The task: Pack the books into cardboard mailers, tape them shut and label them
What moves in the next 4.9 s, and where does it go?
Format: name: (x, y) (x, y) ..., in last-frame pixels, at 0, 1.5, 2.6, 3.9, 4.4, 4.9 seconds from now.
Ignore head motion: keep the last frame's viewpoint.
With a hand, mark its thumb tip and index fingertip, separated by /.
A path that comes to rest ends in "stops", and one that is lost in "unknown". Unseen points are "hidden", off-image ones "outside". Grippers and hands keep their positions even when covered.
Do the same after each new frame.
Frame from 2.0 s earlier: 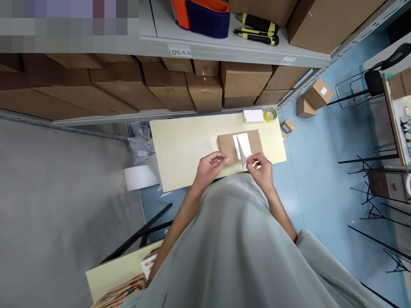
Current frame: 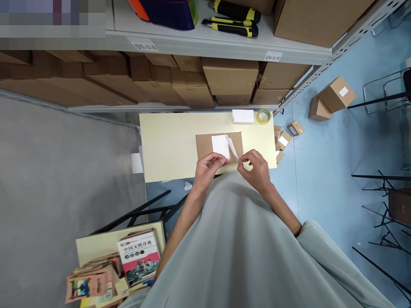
white shipping label: (232, 149) (212, 155) (218, 151) (216, 150) (216, 150) (220, 155)
left hand: (226, 159)/(225, 161) (208, 158)/(208, 158) (209, 154)/(210, 156) (207, 150)/(206, 154) (208, 151)/(207, 154) (211, 155)/(211, 159)
right hand: (241, 162)/(240, 164) (221, 165)/(223, 166) (228, 155)/(230, 157) (225, 151)/(228, 154) (230, 150)/(230, 149) (225, 151)/(230, 155)

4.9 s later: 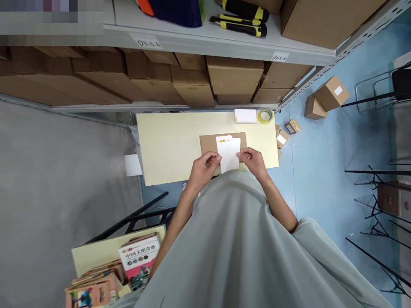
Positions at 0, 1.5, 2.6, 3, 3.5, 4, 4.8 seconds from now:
white shipping label: (229, 156) (225, 158) (229, 152) (226, 151) (215, 155) (225, 149) (225, 148)
left hand: (222, 157)/(220, 160) (218, 159)/(215, 162) (217, 153)/(220, 155) (219, 154)/(219, 155) (216, 158)/(218, 156) (218, 150)/(219, 155) (218, 148)/(218, 154)
right hand: (235, 152)/(239, 155) (233, 154)/(236, 155) (239, 150)/(242, 155) (234, 153)/(236, 155) (222, 166)/(224, 170) (235, 148)/(234, 150) (235, 148)/(233, 149)

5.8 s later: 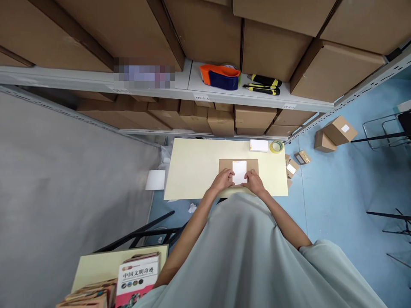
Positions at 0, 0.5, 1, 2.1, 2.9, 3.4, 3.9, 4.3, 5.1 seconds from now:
left hand: (233, 184)/(234, 177) (235, 172)/(234, 171) (234, 183)/(239, 174) (232, 192)/(240, 181) (231, 188)/(239, 181) (223, 189)/(223, 190) (224, 187)/(225, 186) (222, 188)/(216, 182) (224, 175)/(221, 171)
right hand: (242, 184)/(245, 179) (244, 172)/(246, 166) (243, 181)/(243, 170) (246, 186)/(241, 180) (245, 185)/(240, 178) (263, 183)/(261, 180) (259, 185)/(258, 180) (255, 190)/(256, 183) (259, 172)/(259, 176)

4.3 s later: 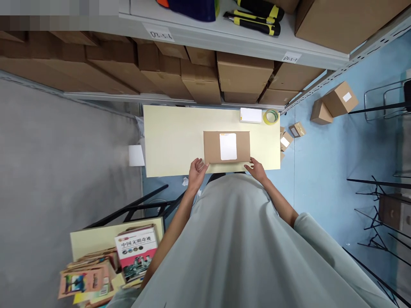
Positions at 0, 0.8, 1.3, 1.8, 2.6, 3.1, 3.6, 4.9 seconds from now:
white shipping label: (228, 146) hidden hidden hidden hidden hidden hidden (229, 137)
left hand: (209, 164)/(201, 157) (209, 150)/(206, 146) (229, 150)/(204, 136) (219, 146)/(205, 134) (219, 141)/(210, 140) (201, 145)/(211, 147) (209, 156)/(212, 153) (214, 158)/(206, 152)
right hand: (245, 165)/(246, 158) (249, 147)/(250, 150) (232, 146)/(253, 136) (240, 146)/(254, 136) (238, 140)/(251, 133) (254, 140)/(248, 133) (243, 158)/(250, 145) (242, 155)/(248, 149)

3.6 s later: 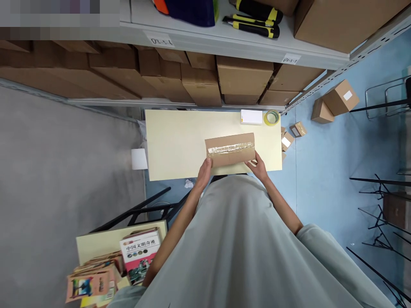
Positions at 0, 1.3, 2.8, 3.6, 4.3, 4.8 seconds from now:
brown cardboard mailer box: (231, 150) (228, 151) (229, 148) (230, 146) (239, 145) (244, 146)
left hand: (211, 159)/(215, 155) (216, 160)/(208, 154) (232, 160)/(232, 147) (225, 157)/(225, 143) (208, 147)/(212, 143) (224, 143)/(230, 146)
right hand: (245, 160)/(252, 147) (244, 157)/(250, 151) (236, 156)/(234, 145) (243, 155)/(242, 143) (254, 155)/(256, 143) (262, 155)/(261, 143)

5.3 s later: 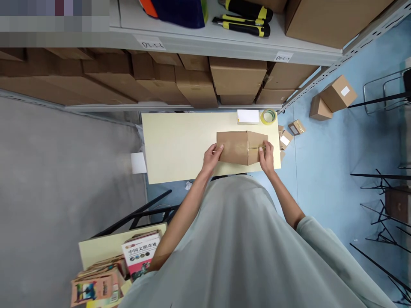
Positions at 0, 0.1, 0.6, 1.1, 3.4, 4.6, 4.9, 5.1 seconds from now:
brown cardboard mailer box: (241, 148) (233, 148) (223, 149) (222, 149) (219, 143) (233, 141) stops
left hand: (222, 145)/(224, 146) (218, 147)/(216, 146) (212, 148)/(204, 142) (218, 159)/(205, 140) (223, 159)/(225, 149) (233, 159)/(226, 139) (235, 160)/(228, 140) (235, 161)/(229, 142)
right hand: (261, 148)/(263, 140) (255, 148)/(254, 141) (232, 147)/(242, 133) (234, 155)/(238, 137) (244, 142)/(244, 140) (237, 154)/(241, 138) stops

